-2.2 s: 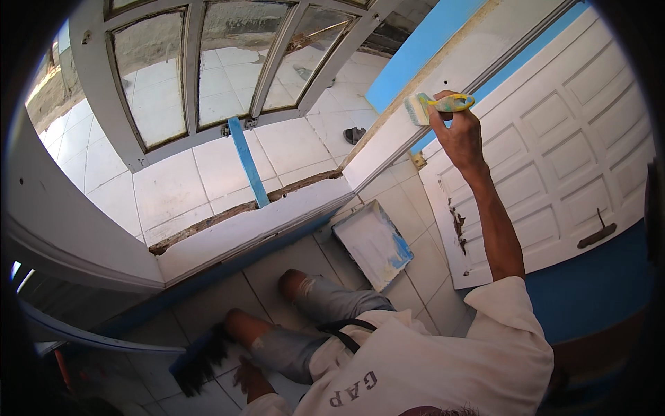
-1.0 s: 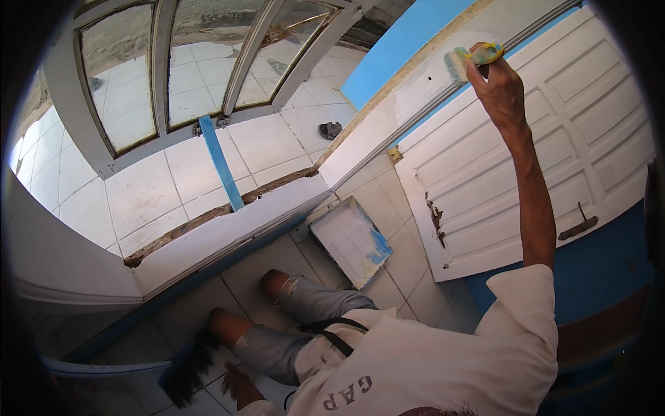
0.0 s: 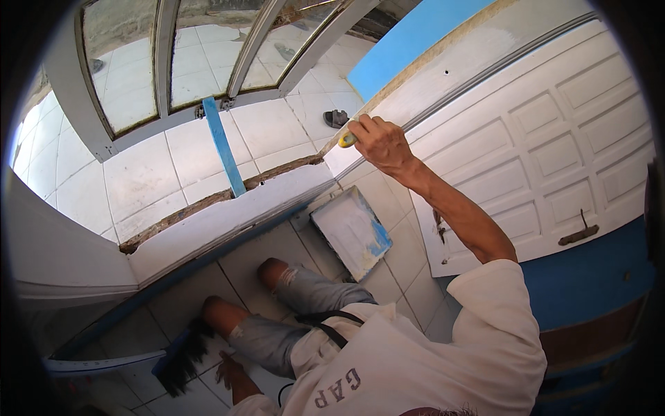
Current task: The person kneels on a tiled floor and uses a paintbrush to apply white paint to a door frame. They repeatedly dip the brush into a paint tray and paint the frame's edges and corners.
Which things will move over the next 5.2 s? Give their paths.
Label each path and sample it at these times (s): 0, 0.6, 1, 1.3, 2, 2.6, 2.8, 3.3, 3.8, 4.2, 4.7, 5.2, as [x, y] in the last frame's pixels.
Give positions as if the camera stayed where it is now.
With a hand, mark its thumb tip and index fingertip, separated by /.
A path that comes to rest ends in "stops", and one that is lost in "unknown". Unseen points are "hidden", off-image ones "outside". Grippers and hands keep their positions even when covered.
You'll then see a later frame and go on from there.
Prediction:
yellow-handled paintbrush: [348, 138] [416, 86] [352, 143] [424, 78] [366, 145] [394, 140] [354, 163] [368, 138] [340, 165] [335, 155] [326, 154] [350, 131]
right hand: [364, 134]/[361, 126] [420, 86]/[416, 78] [358, 144]/[356, 141] [420, 83]/[423, 74] [370, 147]/[368, 140] [394, 143]/[393, 140] [357, 167]/[356, 164] [368, 144]/[366, 133] [341, 169]/[341, 168] [332, 158]/[333, 152] [326, 160]/[328, 154] [347, 134]/[350, 129]

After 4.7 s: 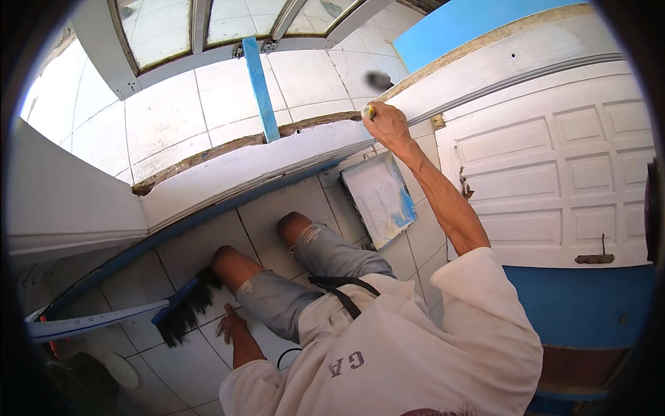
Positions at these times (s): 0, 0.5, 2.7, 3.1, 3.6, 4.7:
yellow-handled paintbrush: [369, 112] [399, 92] [382, 138] [413, 98] [460, 95] [529, 66]
right hand: [368, 118]/[370, 112] [396, 95]/[399, 90] [383, 141]/[383, 138] [416, 104]/[416, 96] [457, 98]/[459, 101] [513, 58]/[528, 57]

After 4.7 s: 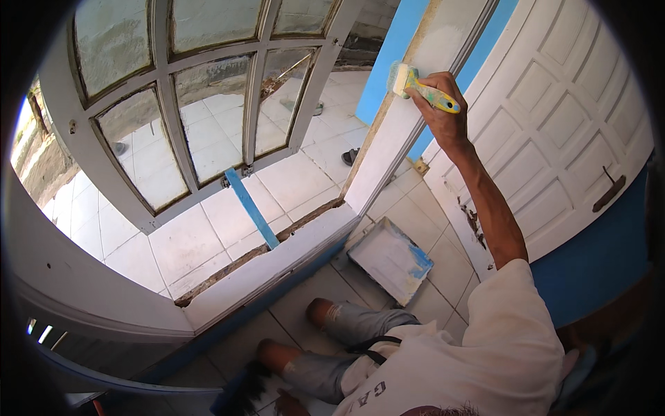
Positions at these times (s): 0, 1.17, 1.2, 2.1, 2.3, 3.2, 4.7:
yellow-handled paintbrush: [424, 90] [407, 71] [408, 61] [427, 82] [423, 55] [398, 122] [364, 223]
right hand: [410, 94]/[418, 84] [405, 76]/[411, 69] [413, 65]/[420, 58] [434, 75]/[418, 62] [437, 56]/[427, 41] [405, 121]/[394, 112] [373, 222]/[370, 220]

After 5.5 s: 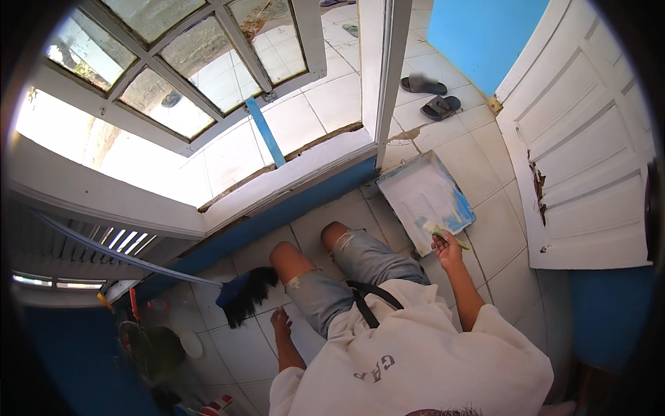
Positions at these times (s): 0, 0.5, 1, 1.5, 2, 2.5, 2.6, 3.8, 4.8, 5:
yellow-handled paintbrush: [441, 233] [441, 202] [441, 183] [444, 184] [443, 181] [441, 190] [443, 189] [593, 42] hidden outside
left hand: [280, 304]/[281, 306] [300, 267]/[270, 261] [297, 273]/[270, 263] unknown
right hand: [445, 232]/[444, 230] [441, 203]/[441, 197] [438, 183]/[440, 181] [440, 183]/[440, 179] [441, 183]/[442, 180] [439, 191]/[441, 186] [440, 191]/[441, 187] unknown

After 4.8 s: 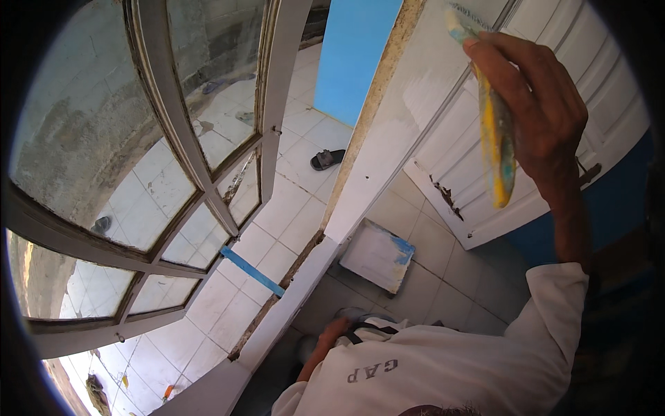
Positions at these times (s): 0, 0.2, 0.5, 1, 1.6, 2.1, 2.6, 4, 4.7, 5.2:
yellow-handled paintbrush: [485, 94] [419, 174] [450, 125] [561, 42] [569, 33] hidden [495, 57] [514, 36] [499, 42] [501, 42]
left hand: [351, 325]/[350, 321] [355, 320]/[355, 316] [396, 328]/[396, 327] [387, 322]/[389, 320] [390, 321]/[388, 321] [388, 319]/[383, 318] [385, 308]/[384, 305] [395, 322]/[392, 321] [391, 320]/[386, 319] [389, 319]/[385, 317]
right hand: [476, 84]/[475, 57] [418, 169]/[415, 161] [441, 130]/[444, 105] [533, 26]/outside [537, 32]/outside unknown

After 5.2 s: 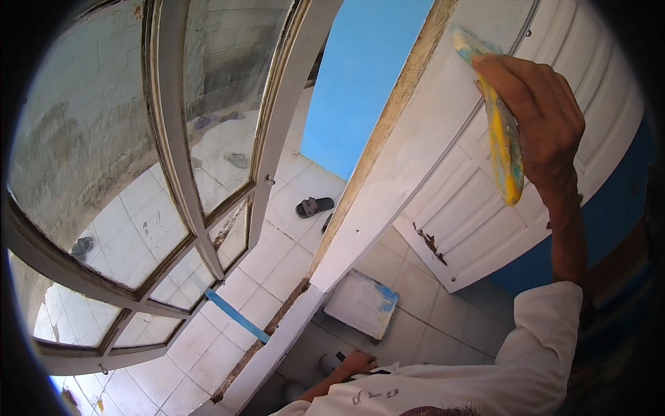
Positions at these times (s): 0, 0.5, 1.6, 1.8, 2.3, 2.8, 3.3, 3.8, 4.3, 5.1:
yellow-handled paintbrush: [494, 107] [484, 106] [489, 107] [485, 112] [393, 199] [444, 121] [363, 230] [409, 160] [348, 251] [361, 233]
left hand: [376, 364]/[371, 363] [373, 365]/[366, 364] [377, 363]/[371, 364] [382, 360]/[376, 360] [368, 356]/[365, 353] [356, 356]/[351, 356] [353, 358]/[352, 355] [350, 356]/[349, 354] [352, 356]/[346, 360] [351, 356]/[346, 360]
right hand: [483, 91]/[482, 64] [481, 93]/[469, 65] [479, 90]/[468, 61] [477, 99]/[466, 70] [399, 195]/[394, 185] [435, 123]/[432, 106] [366, 228]/[368, 223] [408, 151]/[406, 135] [356, 243]/[353, 236] [363, 233]/[363, 229]

